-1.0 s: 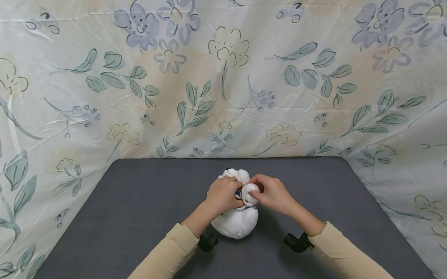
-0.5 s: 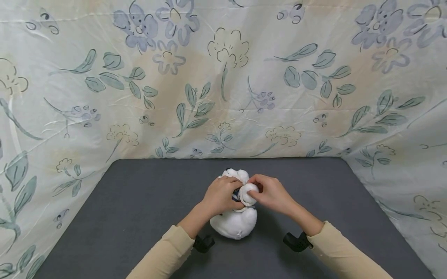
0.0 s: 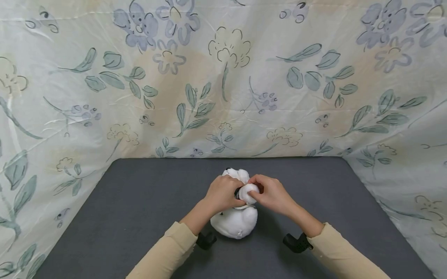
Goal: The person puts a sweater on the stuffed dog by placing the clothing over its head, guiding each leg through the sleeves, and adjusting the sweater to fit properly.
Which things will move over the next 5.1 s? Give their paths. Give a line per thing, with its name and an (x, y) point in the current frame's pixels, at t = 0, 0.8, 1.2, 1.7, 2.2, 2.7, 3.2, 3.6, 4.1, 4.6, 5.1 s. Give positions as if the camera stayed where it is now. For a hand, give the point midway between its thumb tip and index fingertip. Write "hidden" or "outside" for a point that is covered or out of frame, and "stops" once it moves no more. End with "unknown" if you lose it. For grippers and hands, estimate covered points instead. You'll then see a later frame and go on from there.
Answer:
left hand: (247, 197) (233, 193) (223, 202) (223, 192) (239, 193) (243, 197) (236, 197) (223, 194) (226, 196) (226, 195) (230, 197)
right hand: (250, 191) (253, 191) (253, 192) (254, 194) (258, 204) (251, 197) (248, 200) (246, 199) (246, 202) (241, 202) (238, 199)

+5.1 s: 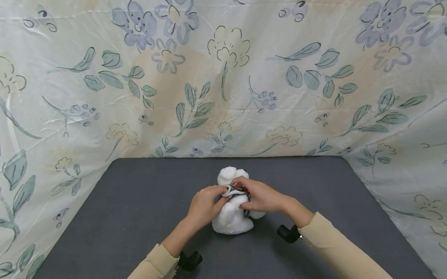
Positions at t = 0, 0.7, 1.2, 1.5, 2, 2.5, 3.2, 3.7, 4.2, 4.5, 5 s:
left hand: (229, 197) (232, 197) (232, 201) (230, 199) (230, 197) (231, 197) (232, 184) (230, 188) (227, 185) stops

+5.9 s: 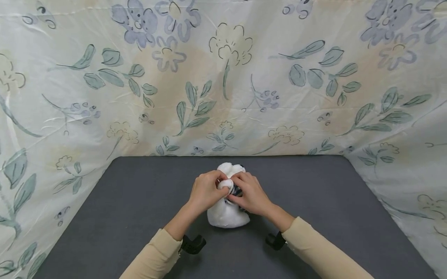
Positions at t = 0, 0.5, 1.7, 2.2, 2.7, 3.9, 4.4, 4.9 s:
white stuffed dog: (228, 201) (228, 201) (226, 199) (226, 196) (236, 193) (231, 194) (230, 192) (233, 190)
blue and white striped sweater: (235, 192) (235, 194) (231, 192) (226, 187) (234, 185) (232, 205) (232, 202) (238, 197)
left hand: (228, 185) (226, 186) (218, 185) (213, 180) (218, 182) (229, 171) (224, 170) (225, 168)
right hand: (228, 192) (229, 190) (248, 195) (242, 202) (243, 189) (238, 193) (237, 190) (245, 179)

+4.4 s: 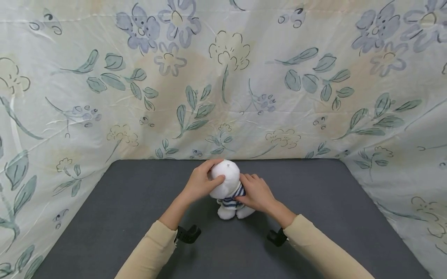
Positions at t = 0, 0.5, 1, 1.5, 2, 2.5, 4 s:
white stuffed dog: (231, 190) (234, 188) (235, 188) (235, 188) (228, 176) (223, 183) (223, 186)
blue and white striped sweater: (233, 199) (238, 194) (239, 195) (241, 194) (236, 183) (231, 190) (221, 202)
left hand: (226, 168) (226, 167) (226, 168) (228, 170) (221, 158) (217, 164) (220, 171)
right hand: (237, 187) (245, 178) (253, 185) (257, 187) (254, 179) (246, 179) (231, 178)

